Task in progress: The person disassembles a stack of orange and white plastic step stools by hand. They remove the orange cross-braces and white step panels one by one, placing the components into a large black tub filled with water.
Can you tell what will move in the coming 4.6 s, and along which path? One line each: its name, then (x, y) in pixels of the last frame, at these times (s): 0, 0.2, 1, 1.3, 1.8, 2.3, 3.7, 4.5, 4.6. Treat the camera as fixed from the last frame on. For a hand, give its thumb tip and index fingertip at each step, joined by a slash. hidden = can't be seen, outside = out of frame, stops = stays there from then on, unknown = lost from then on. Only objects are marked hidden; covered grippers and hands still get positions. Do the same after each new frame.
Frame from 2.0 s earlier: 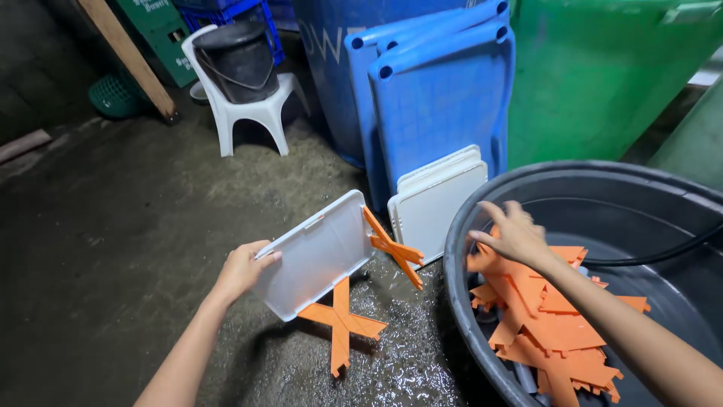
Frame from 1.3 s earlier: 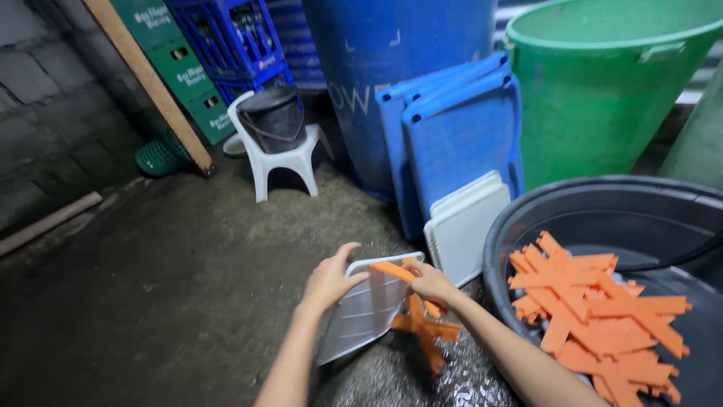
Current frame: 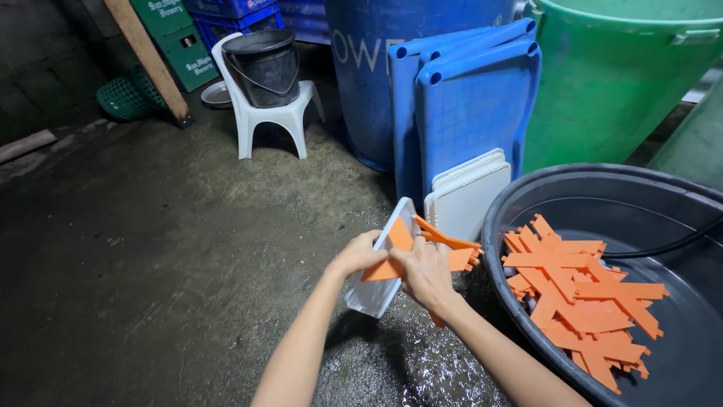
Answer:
white plastic panel: (382, 262) (366, 265) (325, 281) (356, 286) (359, 257) (370, 265) (362, 299) (366, 262) (372, 265)
orange cross-brace: (413, 261) (404, 266) (398, 278) (437, 251) (534, 266) hidden hidden hidden hidden
orange cross-brace: (443, 237) (425, 229) (321, 217) (384, 211) (425, 239) (426, 265) (392, 274) (429, 274) (445, 264)
left hand: (382, 253)/(383, 233) (372, 246)/(381, 231) (279, 252)/(283, 257) (315, 224)/(314, 229) (352, 216)/(350, 218) (365, 240)/(364, 236) (366, 222)/(361, 231) (333, 224)/(334, 231) (341, 221)/(341, 225)
right hand: (404, 273)/(391, 255) (396, 275)/(381, 267) (387, 285)/(370, 273) (422, 257)/(427, 230) (500, 229)/(512, 213) (421, 267)/(414, 250) (385, 283)/(368, 277) (407, 277)/(408, 256) (427, 265)/(434, 241)

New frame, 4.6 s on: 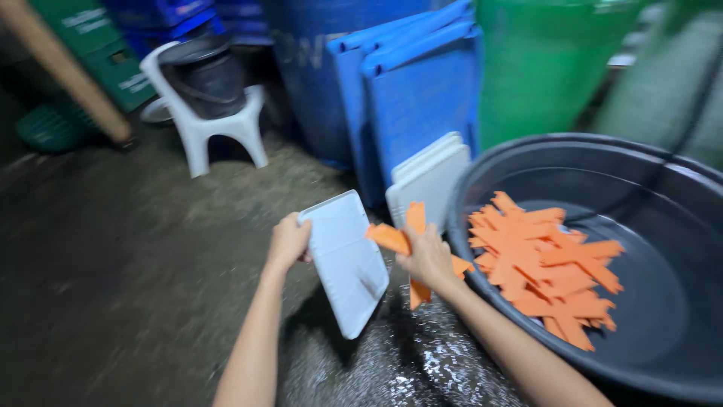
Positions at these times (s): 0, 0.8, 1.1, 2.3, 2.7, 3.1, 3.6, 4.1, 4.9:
white plastic panel: (346, 262) (418, 206) (446, 225) (486, 202) (459, 196) (470, 178) stops
large black tub: (593, 260) (593, 260) (593, 260) (593, 260) (593, 260) (593, 260) (593, 260) (691, 217) (647, 235)
left hand: (309, 221)/(310, 226) (364, 167)/(362, 163) (416, 180)/(410, 176) (471, 185)/(464, 151) (427, 195)/(420, 182) (457, 192)/(443, 161) (500, 200)/(503, 172) (638, 271)/(636, 257) (645, 283)/(643, 247)
right hand: (401, 255)/(405, 230) (465, 171)/(445, 192) (449, 133)/(438, 161) (469, 124)/(468, 118) (473, 161)/(471, 160) (573, 197)/(569, 197) (634, 236)/(625, 233) outside outside

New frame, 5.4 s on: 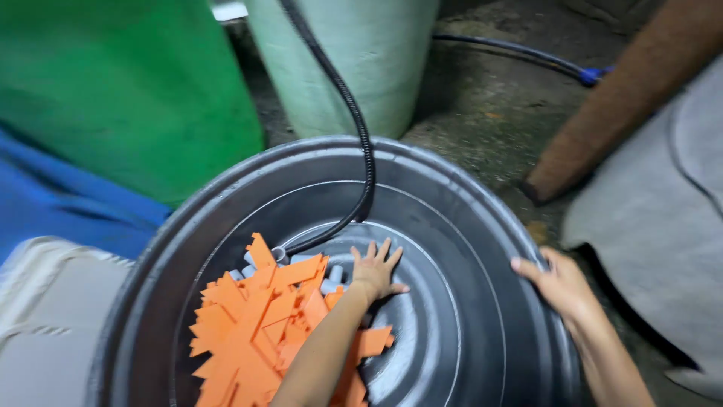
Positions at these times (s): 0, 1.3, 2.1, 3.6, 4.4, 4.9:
large black tub: (339, 300) (339, 298) (348, 317) (318, 290) (372, 293) (377, 284)
left hand: (407, 292)/(400, 244) (411, 310)/(433, 260) (417, 312)/(437, 281) (539, 326)/(490, 252) (450, 326)/(448, 289) (314, 264)/(309, 247)
right hand: (513, 261)/(516, 261) (504, 257)/(506, 255) (505, 275)/(514, 267) (551, 229)/(531, 230) (541, 207)/(546, 186) (452, 266)/(450, 241)

